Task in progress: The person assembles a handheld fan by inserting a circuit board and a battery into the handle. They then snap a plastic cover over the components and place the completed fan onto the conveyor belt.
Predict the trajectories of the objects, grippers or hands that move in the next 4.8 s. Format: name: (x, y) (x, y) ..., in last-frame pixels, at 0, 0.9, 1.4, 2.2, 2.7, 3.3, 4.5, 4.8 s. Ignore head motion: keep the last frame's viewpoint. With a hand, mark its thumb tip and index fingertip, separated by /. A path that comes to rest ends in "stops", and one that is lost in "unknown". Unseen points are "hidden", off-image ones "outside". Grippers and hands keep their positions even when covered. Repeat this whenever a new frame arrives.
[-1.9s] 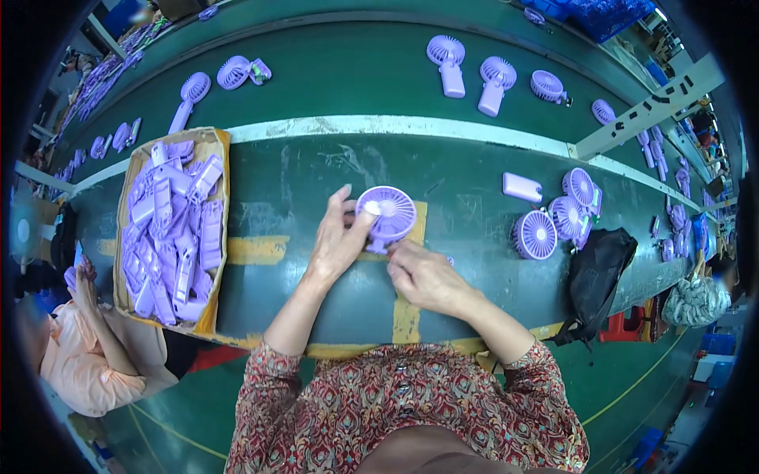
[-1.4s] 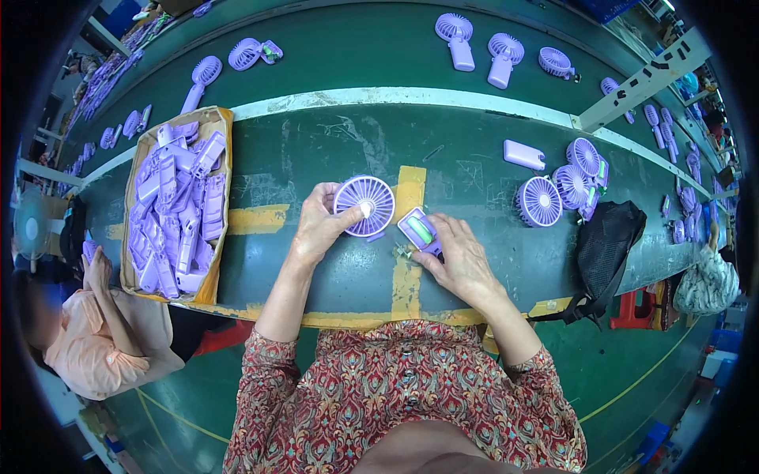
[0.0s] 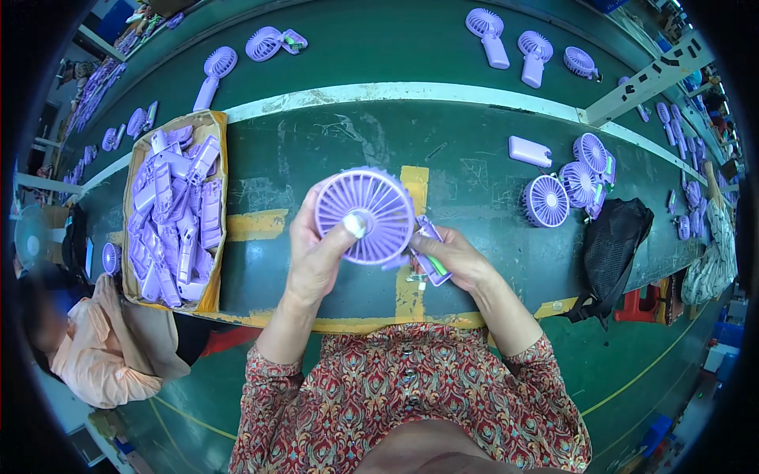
purple handheld fan: (382, 228) (393, 213) (396, 213) (398, 216) stops
left hand: (358, 220)/(347, 180) (392, 238)/(384, 207) (400, 264)/(400, 240) (388, 247)/(385, 239) (387, 246)/(387, 240) (391, 256)/(403, 236) (387, 248)/(394, 228) (385, 264)/(388, 255)
right hand: (411, 236)/(403, 243) (398, 242)/(398, 244) (404, 228)/(396, 238) (421, 221)/(399, 235) (416, 227)/(400, 235) (416, 231)/(400, 235) stops

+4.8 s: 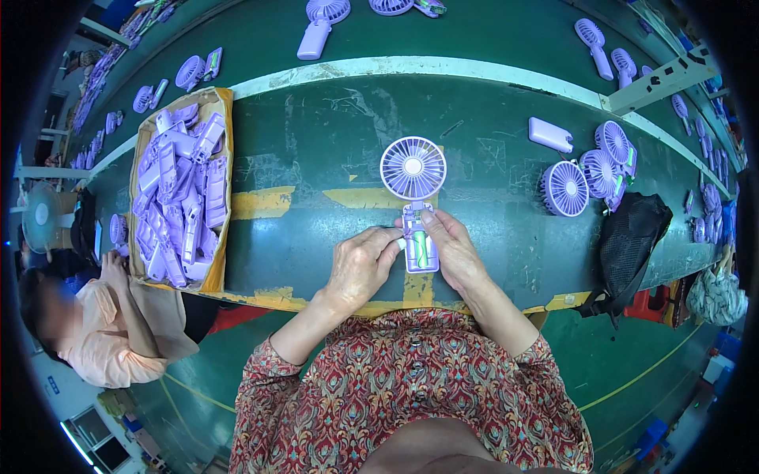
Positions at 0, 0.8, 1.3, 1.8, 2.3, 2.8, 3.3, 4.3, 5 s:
purple handheld fan: (415, 196) (403, 196) (398, 199) (411, 187) (422, 186) (433, 180) (430, 182) (419, 191) (432, 183)
purple plastic handle cover: hidden hidden (187, 138) (327, 202) (362, 216) (424, 227) (425, 226) (414, 233) (414, 231)
left hand: (395, 245)/(398, 235) (364, 231)/(362, 224) (218, 136)/(198, 115) (338, 228)/(303, 188) (353, 249)/(332, 226) (404, 264)/(379, 216) (405, 265)/(380, 221) (420, 273)/(393, 224) (417, 256)/(411, 244)
right hand: (423, 213)/(406, 214) (433, 210)/(418, 210) (427, 212)/(412, 210) (423, 210)/(408, 206) (421, 211)/(406, 207) (423, 231)/(406, 205) (417, 243)/(404, 205) (416, 227)/(408, 212) (427, 223)/(414, 203)

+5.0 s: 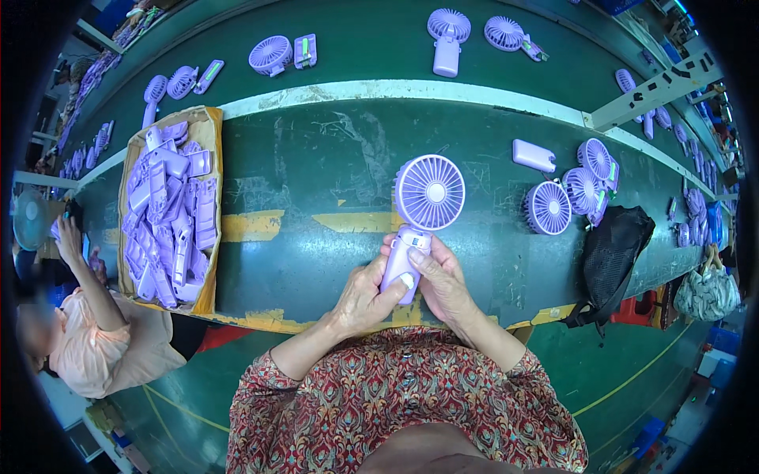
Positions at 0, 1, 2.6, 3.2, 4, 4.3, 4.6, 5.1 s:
purple handheld fan: (421, 220) (386, 22) (536, 63) stops
purple handheld fan: (279, 55) (299, 52) (344, 246) (358, 247) (388, 225) (388, 227) (392, 229) (395, 230)
purple plastic handle cover: (404, 264) (393, 39) (549, 87) stops
left hand: (404, 282)/(398, 269) (308, 60)/(286, 66) (319, 216)/(331, 182) (353, 212)/(347, 188) (383, 246)/(382, 227) (380, 248)/(380, 241) (374, 252)/(372, 245) (377, 250)/(375, 246)
right hand: (414, 251)/(401, 230) (388, 62)/(398, 30) (399, 239)/(386, 237) (390, 261)/(378, 257) (399, 237)/(388, 241) (399, 237)/(386, 244) (411, 226)/(388, 235) (409, 230)/(389, 238)

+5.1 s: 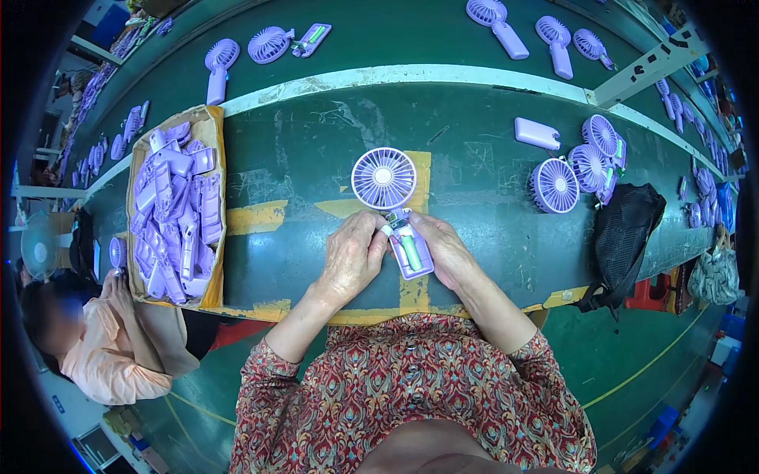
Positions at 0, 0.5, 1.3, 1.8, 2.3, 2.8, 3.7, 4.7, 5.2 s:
purple handheld fan: (393, 204) (393, 204) (391, 203) (375, 217) (386, 200) (391, 203) (401, 193) stops
purple plastic handle cover: hidden hidden hidden hidden (200, 215) (339, 235) (389, 236) (398, 240) (394, 241)
left hand: (382, 233)/(379, 228) (385, 239)/(385, 228) (390, 248)/(402, 225) (369, 231)/(371, 201) (218, 209)/(213, 211) (327, 237)/(332, 237) (386, 271)/(360, 230) (401, 280)/(373, 238) (408, 266)/(380, 243)
right hand: (414, 211)/(394, 220) (413, 216)/(395, 223) (404, 238)/(393, 218) (417, 220)/(402, 223) (412, 216)/(395, 214) (410, 222)/(394, 218) (406, 237)/(393, 218) (398, 241)/(385, 221) (409, 231)/(396, 218)

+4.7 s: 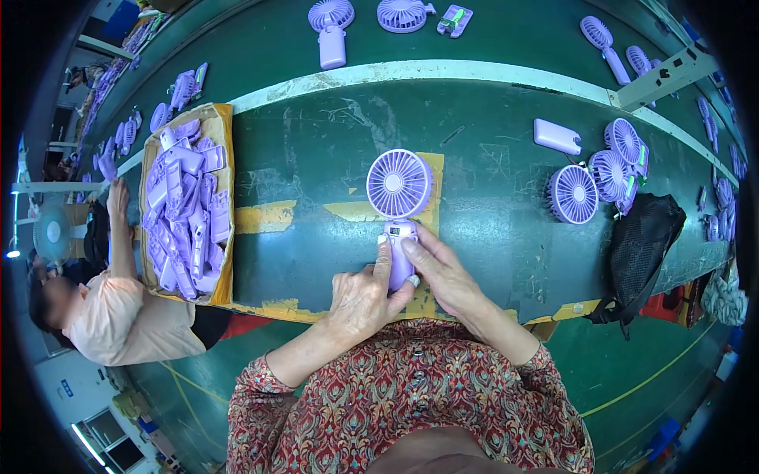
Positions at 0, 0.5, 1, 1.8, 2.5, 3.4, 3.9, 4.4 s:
purple handheld fan: (400, 211) (403, 209) (408, 220) (282, 31) (287, 27) stops
purple handheld fan: (412, 15) (412, 15) (412, 15) (460, 6) (443, 86) (360, 214) (383, 231) (379, 223)
purple plastic handle cover: (400, 254) (395, 255) (389, 263) (277, 52) (287, 48) stops
left hand: (408, 285)/(380, 242) (415, 273)/(388, 246) (417, 280)/(408, 260) (290, 67)/(267, 52) (375, 122)/(358, 93) (324, 165)/(371, 156) (366, 195)/(390, 188) (372, 197)/(379, 179)
right hand: (405, 247)/(394, 224) (417, 237)/(405, 222) (422, 244)/(414, 220) (497, 46)/(500, 31) (463, 123)/(473, 121) (401, 244)/(402, 230) (403, 243)/(401, 244) (402, 243)/(394, 234)

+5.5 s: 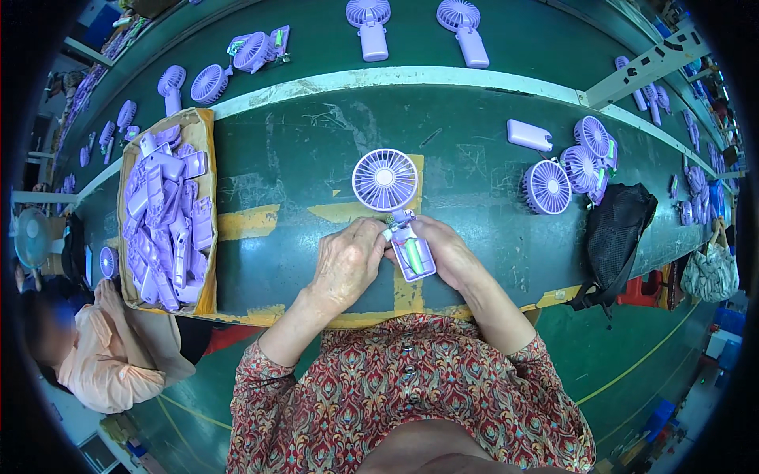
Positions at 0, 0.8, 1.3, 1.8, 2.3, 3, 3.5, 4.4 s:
left hand: (382, 239)/(380, 231) (384, 240)/(383, 232) (383, 241)/(382, 235) (384, 247)/(399, 229) (388, 250)/(401, 231) (391, 251)/(402, 231) (391, 248)/(400, 229) (210, 164)/(209, 152)
right hand: (411, 221)/(393, 225) (413, 218)/(396, 224) (413, 220)/(395, 226) (412, 225)/(394, 223) (402, 242)/(391, 224) (405, 238)/(392, 223) (406, 235)/(392, 223) (419, 224)/(403, 226)

